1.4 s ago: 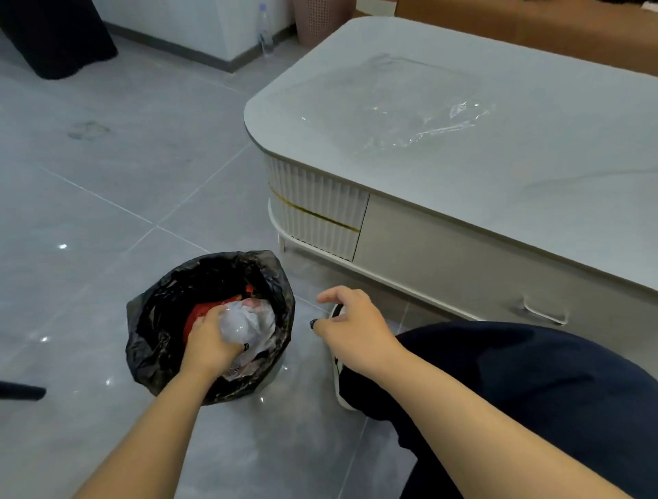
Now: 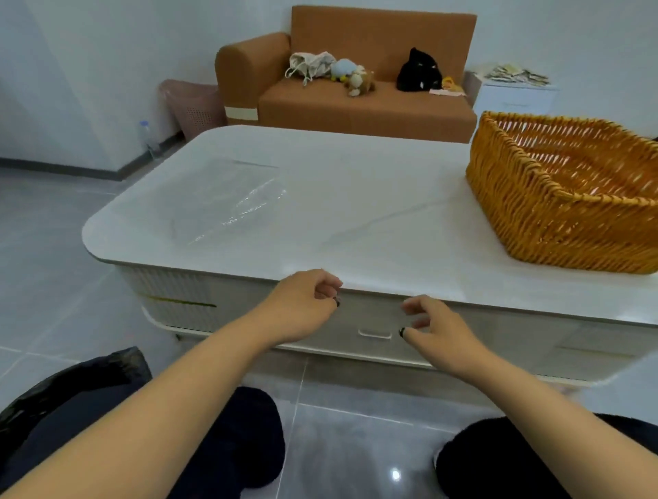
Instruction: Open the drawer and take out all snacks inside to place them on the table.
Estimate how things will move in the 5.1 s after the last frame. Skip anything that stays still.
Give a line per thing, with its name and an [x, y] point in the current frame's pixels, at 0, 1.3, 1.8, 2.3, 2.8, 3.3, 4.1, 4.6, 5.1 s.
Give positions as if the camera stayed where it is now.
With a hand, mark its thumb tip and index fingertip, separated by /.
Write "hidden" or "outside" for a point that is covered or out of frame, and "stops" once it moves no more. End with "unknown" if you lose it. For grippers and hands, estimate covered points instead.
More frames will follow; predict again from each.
white table drawer: [374, 323] [377, 359] [377, 406] [377, 435] stops
small pink snack packet: hidden hidden [441, 363] [441, 363] hidden hidden [432, 280] [429, 221] [437, 212]
clear packet of dark snack: hidden hidden hidden hidden hidden hidden [466, 317] [406, 217] [406, 217]
clear packet of brown biscuits: hidden hidden [375, 345] [375, 345] [375, 345] [375, 345] [372, 313] [361, 310] [370, 244]
left hand: [330, 300]/[342, 285] [339, 335]/[333, 328] [337, 389]/[322, 380] [360, 381]/[346, 379] [373, 384]/[384, 319] [338, 355]/[356, 328] [343, 319]/[343, 317] [346, 293]/[332, 304] [348, 253]/[360, 256]
right hand: [403, 328]/[398, 305] [406, 336]/[400, 313] [415, 390]/[405, 386] [442, 391]/[429, 368] [397, 403]/[395, 325] [416, 392]/[405, 324] [450, 290]/[441, 275] [432, 220]/[444, 218] [389, 248]/[406, 247]

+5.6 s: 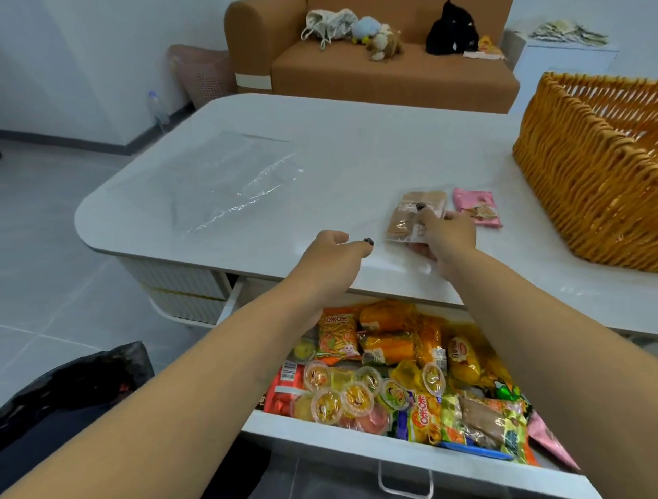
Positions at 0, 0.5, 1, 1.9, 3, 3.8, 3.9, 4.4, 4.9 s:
clear packet of brown biscuits: [416, 217] [407, 178] stops
yellow and green jelly cups: hidden hidden hidden [365, 392] [414, 210] [407, 183] [379, 197] stops
yellow and blue snack packet: [475, 450] [475, 450] [464, 440] [446, 426] [446, 354] [472, 269] [475, 260] [487, 220] [487, 220]
left hand: [365, 238]/[346, 231] [368, 372]/[368, 329] [365, 434]/[369, 363] [338, 406]/[352, 387] [419, 229]/[398, 173] [394, 235]/[422, 209] [391, 231]/[413, 207] [366, 341]/[381, 286] [381, 413]/[390, 327]
right hand: [416, 209]/[416, 219] [456, 388]/[436, 362] [452, 459]/[439, 361] [447, 427]/[426, 385] [439, 367]/[429, 331] [472, 207]/[488, 195] [483, 203]/[499, 183] [444, 424]/[424, 345] [427, 432]/[409, 354]

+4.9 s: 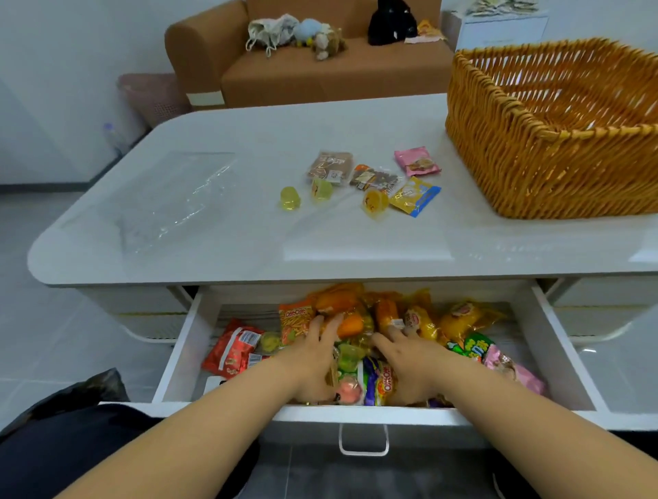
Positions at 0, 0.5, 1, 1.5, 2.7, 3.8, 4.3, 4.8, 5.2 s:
orange and purple snack bag: [378, 383] [370, 385] [384, 352] [385, 278] [404, 196] [404, 196] [404, 196] [386, 173] [389, 175]
pink and yellow jelly cups: [323, 380] [324, 379] [324, 378] [338, 386] [340, 377] [361, 168] [355, 186] [353, 179] [353, 182]
left hand: [340, 390]/[341, 310] [324, 388]/[337, 345] [322, 397]/[333, 358] [340, 396]/[350, 366] [335, 386]/[348, 375] [359, 164]/[351, 158] [357, 209]/[316, 169] [363, 193]/[323, 159] [355, 263]/[345, 217]
right hand: [385, 400]/[364, 332] [375, 400]/[352, 343] [365, 340]/[373, 322] [362, 246]/[360, 265] [401, 235]/[439, 194] [400, 235]/[425, 195] [404, 236]/[413, 196] [384, 211]/[402, 173] [391, 267]/[388, 234]

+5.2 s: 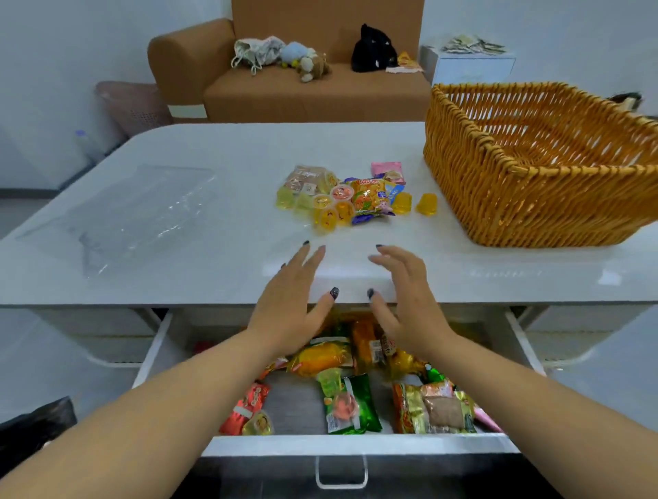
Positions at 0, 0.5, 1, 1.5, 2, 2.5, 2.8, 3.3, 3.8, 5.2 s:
pair of orange snack packets: [319, 356] [319, 356] [319, 356] [319, 348] [320, 351] [308, 325] [295, 220] [288, 221] stops
pair of yellow snack packets: [406, 360] [406, 360] [406, 360] [411, 346] [396, 351] [407, 337] [381, 310] [368, 184] [333, 176] [333, 176]
green snack bag: [352, 405] [352, 405] [352, 405] [352, 405] [352, 405] [352, 405] [352, 405] [352, 405] [352, 405] [357, 422]
green and yellow snack bag: [435, 374] [435, 374] [435, 374] [435, 374] [435, 374] [435, 374] [435, 374] [435, 374] [435, 374] [454, 361]
pink jelly cup: [345, 406] [345, 406] [345, 406] [345, 406] [345, 406] [345, 406] [345, 406] hidden hidden [359, 420]
left hand: [335, 287]/[325, 241] [273, 419]/[249, 351] [255, 403]/[226, 335] [318, 386]/[321, 344] [311, 377]/[306, 357] [324, 321]/[282, 324] [302, 231]/[280, 236] [281, 236]/[259, 200] [276, 226]/[240, 195] [351, 427]/[374, 375]
right hand: [370, 292]/[368, 259] [374, 394]/[379, 357] [365, 392]/[390, 335] [367, 353]/[412, 330] [381, 368]/[397, 353] [381, 329]/[406, 327] [362, 305]/[385, 299] [352, 189]/[377, 165] [324, 189]/[347, 155] [409, 424]/[406, 353]

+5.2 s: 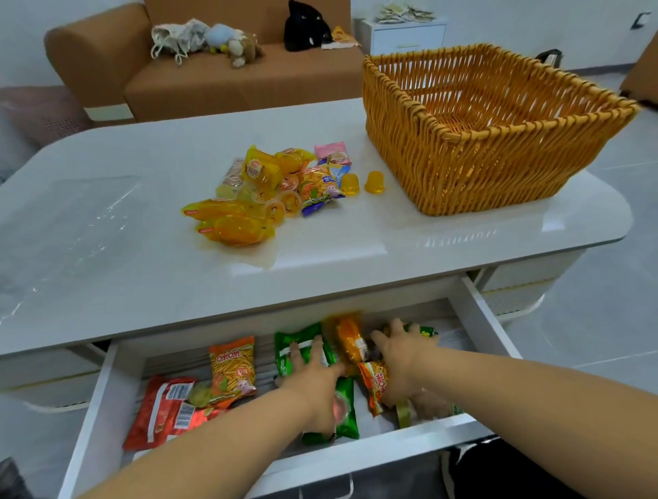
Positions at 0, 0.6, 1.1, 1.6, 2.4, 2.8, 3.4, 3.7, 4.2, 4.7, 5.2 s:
orange snack bag: [374, 383] [397, 348] [372, 269] [348, 198] [359, 194] [363, 194] stops
green snack bag: [335, 412] [323, 381] [310, 366] [321, 303] [341, 147] [356, 164] stops
orange snack bag: [232, 369] [232, 369] [232, 369] [232, 369] [232, 369] [232, 369] [232, 369] [232, 369] [232, 369] [249, 363] [261, 350]
green snack bag: [300, 348] [300, 348] [300, 348] [300, 348] [300, 348] [300, 348] [300, 348] [300, 348] [300, 348] [282, 400] [289, 372]
red snack bag: [159, 411] [159, 411] [159, 411] [159, 411] [159, 411] [159, 411] [159, 411] [159, 411] [180, 387] [211, 398] [227, 391]
red snack bag: [193, 420] [193, 420] [193, 420] [193, 420] [193, 420] [193, 420] [193, 420] [193, 420] [193, 420] [210, 434] [208, 425]
green and yellow snack bag: [422, 332] [385, 352] [341, 375] [372, 376] stops
pink jelly cup: [337, 409] [325, 390] [322, 400] [349, 420] stops
left hand: [329, 419]/[347, 362] [324, 400]/[315, 345] [300, 402]/[308, 356] [332, 315]/[316, 296] [350, 146]/[319, 137] [341, 177]/[335, 150] [246, 383]/[263, 344] [198, 432]/[166, 367] [200, 440]/[194, 363] [206, 427]/[199, 350] [214, 423]/[201, 368]
right hand: [385, 403]/[375, 334] [413, 349]/[402, 322] [359, 291]/[363, 257] [340, 203]/[350, 191] [363, 203]/[371, 198] [371, 199]/[378, 194] [353, 248]/[374, 203] [273, 411]/[241, 389] [263, 400]/[239, 342] [266, 382]/[241, 359] [288, 361]/[248, 340]

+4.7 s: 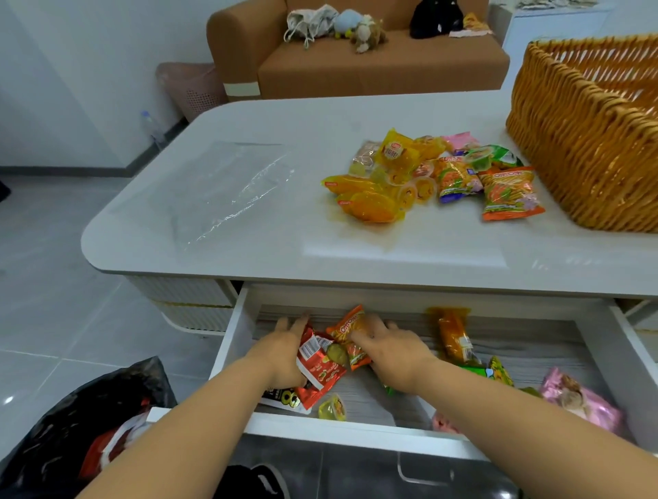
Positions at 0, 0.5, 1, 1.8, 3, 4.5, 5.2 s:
orange snack bag: [352, 335] [381, 326] [466, 147] [461, 137] stops
green snack bag: [387, 379] [415, 352] [456, 192] [457, 176] stops
red snack bag: [317, 357] [331, 355] [365, 312] [372, 139] [411, 156] [404, 166] [404, 166]
red snack bag: [311, 389] [310, 380] [322, 351] [415, 178] [453, 220] [462, 232] [462, 232]
white and black seaweed packet: [283, 398] [283, 398] [283, 398] [283, 398] [283, 398] [335, 357] [345, 349]
yellow-green jelly cup: [331, 408] [331, 408] [331, 408] [331, 408] [331, 408] [331, 408] [335, 375]
left hand: [310, 382]/[309, 312] [318, 380]/[307, 329] [351, 341]/[354, 318] [394, 146]/[384, 152] [420, 159]/[380, 128] [322, 367]/[324, 354] [342, 377]/[338, 366]
right hand: [367, 357]/[346, 330] [411, 343]/[376, 313] [444, 169]/[455, 133] [433, 170]/[429, 188] [475, 224]/[487, 228] [443, 418]/[396, 396] [433, 342]/[453, 311]

